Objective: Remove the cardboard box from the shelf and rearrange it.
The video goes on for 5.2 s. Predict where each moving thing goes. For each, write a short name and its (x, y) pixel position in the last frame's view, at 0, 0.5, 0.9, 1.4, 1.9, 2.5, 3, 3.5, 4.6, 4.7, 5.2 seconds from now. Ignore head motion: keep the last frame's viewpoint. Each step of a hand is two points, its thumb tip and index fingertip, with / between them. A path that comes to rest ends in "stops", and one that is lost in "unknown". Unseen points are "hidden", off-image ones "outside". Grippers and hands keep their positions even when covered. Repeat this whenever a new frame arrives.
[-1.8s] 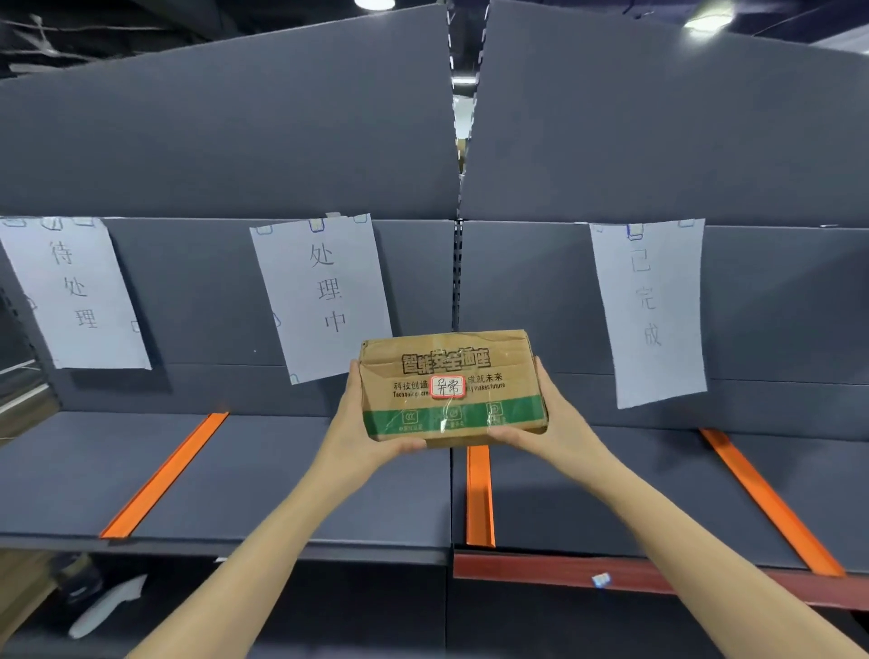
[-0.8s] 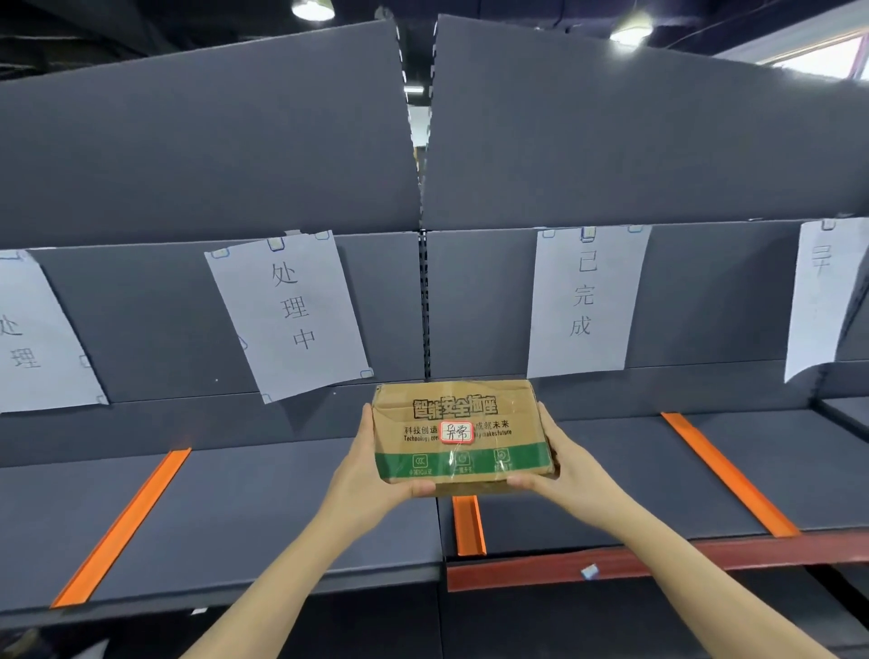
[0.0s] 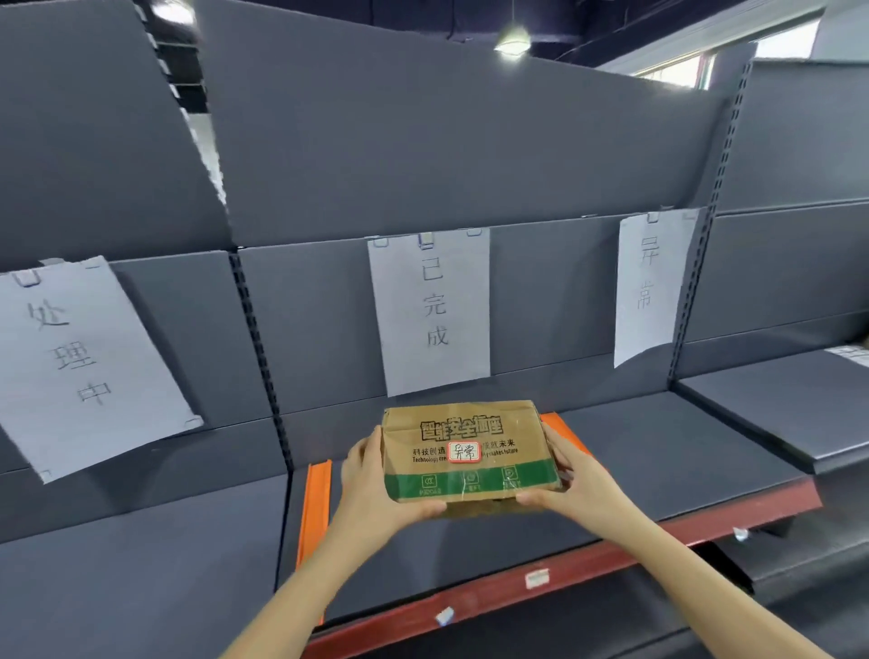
cardboard box with green stripe and red-edged sticker: (467, 455) (618, 412) (634, 411) (654, 402) (655, 402) (635, 408) (620, 398) (631, 396) (643, 401) stops
left hand: (452, 501)/(400, 419) (614, 449)/(556, 395) (624, 443)/(588, 402) (636, 434)/(616, 392) (652, 427)/(615, 395) (624, 430)/(592, 405) (611, 420)/(592, 400) (612, 412)/(597, 401) outside outside outside
right hand: (515, 498)/(524, 426) (658, 442)/(658, 385) (672, 441)/(672, 389) (691, 428)/(689, 387) (689, 420)/(670, 384) (667, 421)/(652, 395) (646, 411)/(639, 383) (663, 398)/(650, 374) outside outside outside

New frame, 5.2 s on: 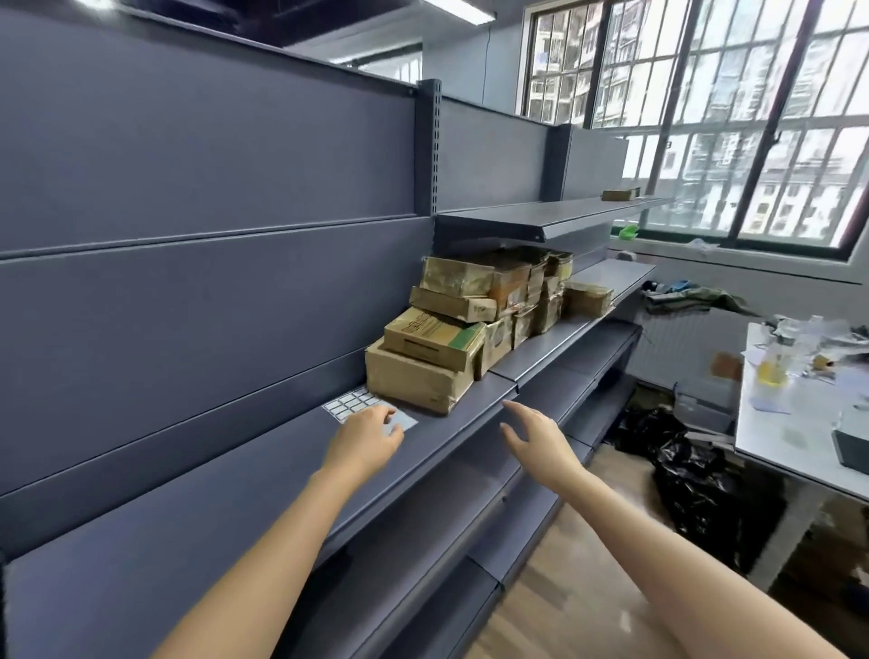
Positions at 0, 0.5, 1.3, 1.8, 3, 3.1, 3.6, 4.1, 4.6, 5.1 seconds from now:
small brown box with white shipping label: (458, 277) (458, 277) (464, 275) (456, 272) (216, 465) (170, 505) outside hidden hidden hidden
left hand: (396, 422)/(392, 410) (459, 348)/(450, 337) (482, 282)/(466, 253) (468, 278)/(463, 257) (308, 467)/(242, 437) (271, 506)/(193, 478) outside unknown
right hand: (502, 422)/(503, 395) (525, 347)/(524, 331) (493, 279)/(494, 257) (481, 274)/(474, 254) (311, 436)/(259, 400) (278, 469)/(217, 429) outside unknown

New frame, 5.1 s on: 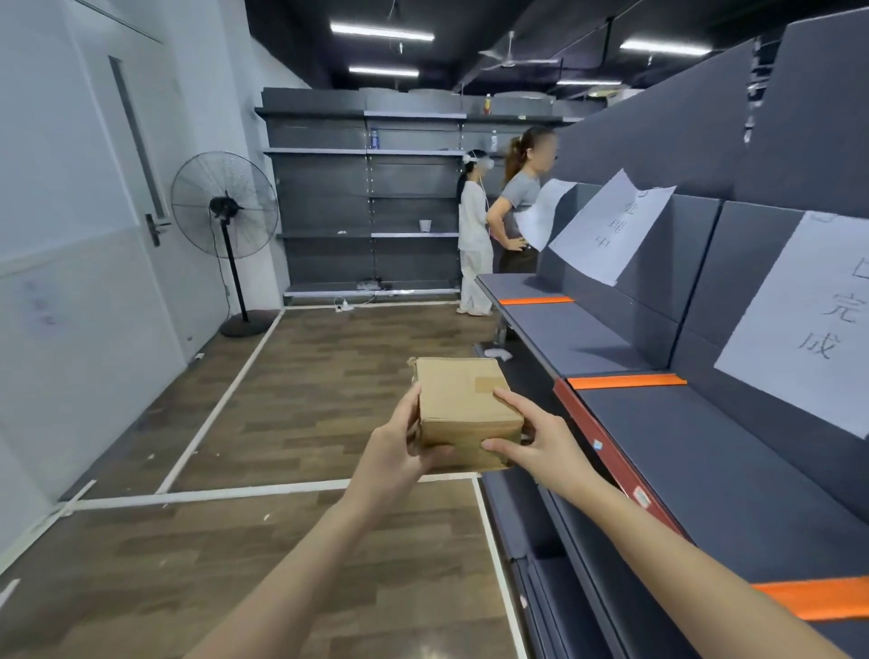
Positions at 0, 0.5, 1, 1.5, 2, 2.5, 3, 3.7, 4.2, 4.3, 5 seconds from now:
small brown box with white shipping label: (463, 410) (498, 312) (556, 273) (570, 275) (570, 264) (575, 266) (582, 266) (571, 250) (591, 266) (592, 270) (637, 336)
left hand: (456, 451)/(426, 379) (484, 331)/(474, 290) (545, 286)/(542, 254) (561, 292)/(578, 265) (577, 267)/(590, 261) (591, 283)/(610, 267) (584, 289)/(610, 268) (582, 281)/(596, 251) (586, 295)/(605, 272) (584, 302)/(611, 277) (625, 376)/(656, 337)
right hand: (483, 444)/(491, 385) (506, 328)/(514, 299) (557, 291)/(573, 270) (570, 296)/(597, 283) (578, 294)/(603, 281) (567, 276)/(604, 259) (583, 280)/(623, 269) (586, 268)/(625, 259) (588, 308)/(632, 284) (594, 312)/(635, 289) (646, 407)/(688, 379)

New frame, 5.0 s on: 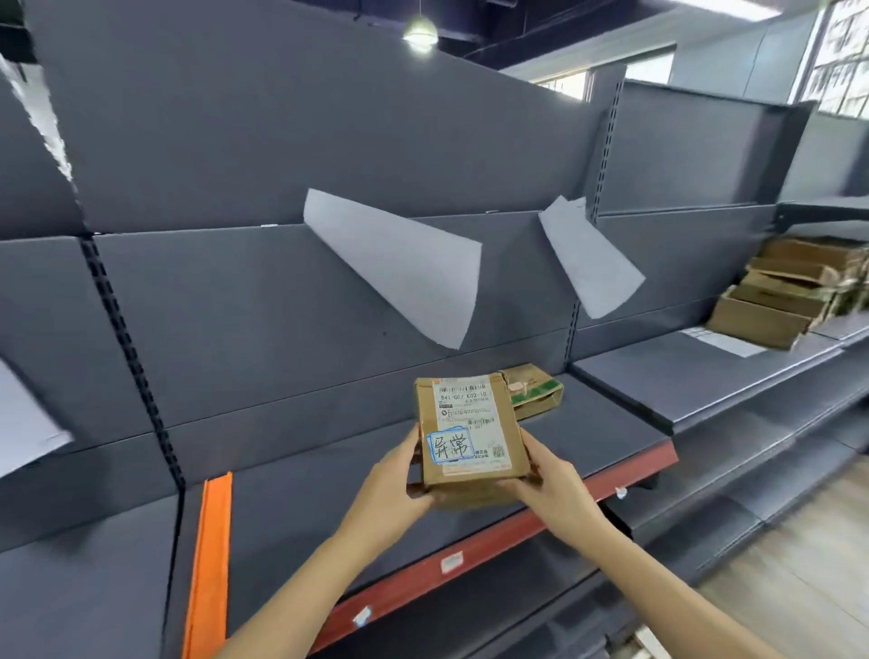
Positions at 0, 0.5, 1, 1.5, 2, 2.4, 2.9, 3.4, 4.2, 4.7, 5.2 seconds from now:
small brown box with white shipping label: (468, 435) (546, 384) (528, 376) (512, 372) (497, 384) (495, 383) (506, 372) (502, 378) stops
left hand: (450, 489)/(451, 418) (572, 412)/(556, 357) (545, 395)/(524, 352) (527, 384)/(509, 348) (519, 391)/(491, 351) (521, 391)/(491, 356) (546, 364)/(525, 339) (713, 373)/(706, 350) outside outside outside
right hand: (500, 479)/(499, 419) (593, 398)/(585, 354) (575, 381)/(573, 343) (552, 373)/(548, 335) (537, 380)/(530, 348) (536, 381)/(529, 348) (564, 360)/(559, 333) (756, 382)/(750, 364) outside outside outside

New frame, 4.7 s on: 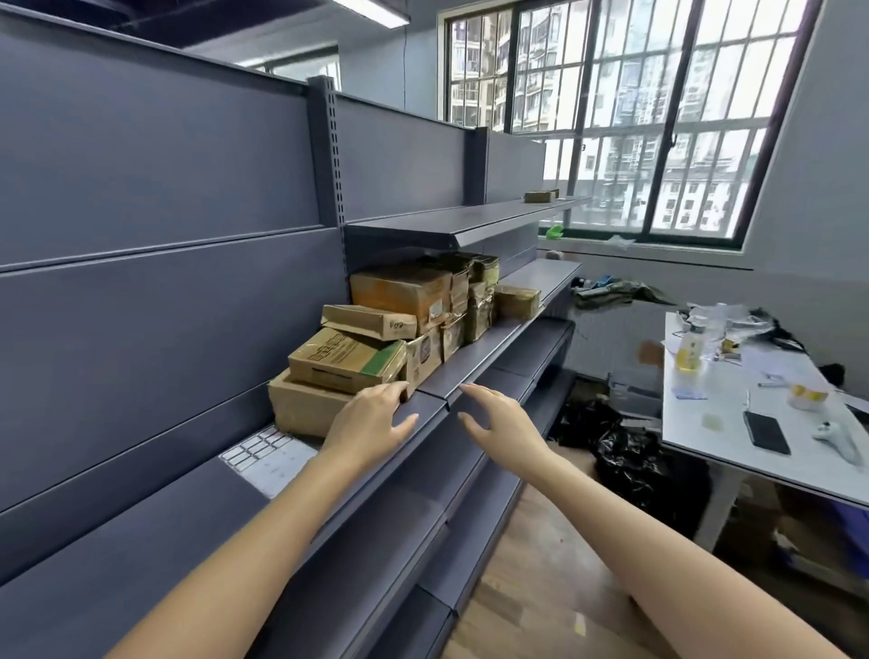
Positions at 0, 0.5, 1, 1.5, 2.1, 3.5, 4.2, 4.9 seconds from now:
cardboard box with orange tape: (401, 296) (401, 296) (401, 296) (409, 303) (406, 303) (481, 315) (448, 378) outside
small flat cardboard box marked 002: (368, 322) (368, 322) (376, 315) (388, 311) (388, 311) (388, 311) (388, 311) hidden
left hand: (418, 409)/(407, 375) (451, 314)/(439, 294) (442, 297)/(422, 280) (435, 296)/(410, 274) (431, 297)/(405, 266) (535, 313)/(509, 278) (543, 372)/(519, 330) unknown
right hand: (461, 411)/(458, 380) (483, 323)/(482, 304) (469, 296)/(466, 275) (453, 287)/(448, 266) (448, 284)/(441, 262) (550, 303)/(536, 268) (529, 343)/(506, 295) outside

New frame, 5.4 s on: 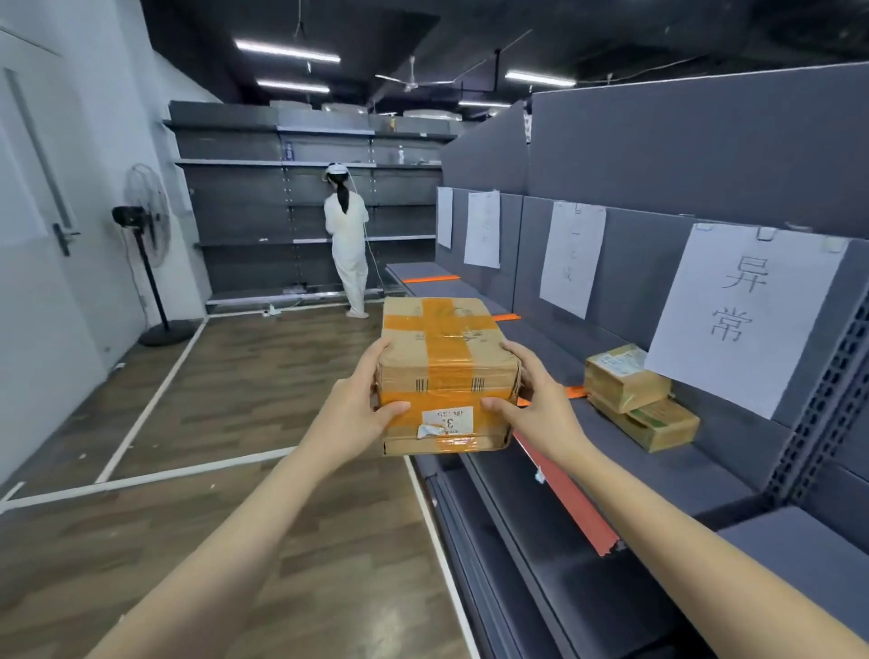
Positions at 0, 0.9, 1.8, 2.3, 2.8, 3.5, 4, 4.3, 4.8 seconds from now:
cardboard box with orange tape: (445, 375) (368, 270) (364, 236) (401, 226) (425, 230) (433, 231) stops
left hand: (408, 403)/(391, 331) (351, 287)/(337, 253) (349, 249)/(349, 225) (390, 235)/(390, 213) (414, 237)/(423, 217) (427, 242)/(438, 225) (427, 238)/(440, 216) (419, 235)/(434, 217) (419, 236)/(430, 222)
right hand: (482, 398)/(497, 339) (388, 281)/(392, 253) (375, 247)/(380, 227) (408, 238)/(417, 215) (427, 243)/(429, 224) (421, 234)/(445, 227) (432, 226)/(439, 220) (440, 223)/(444, 222) (443, 229)/(449, 237)

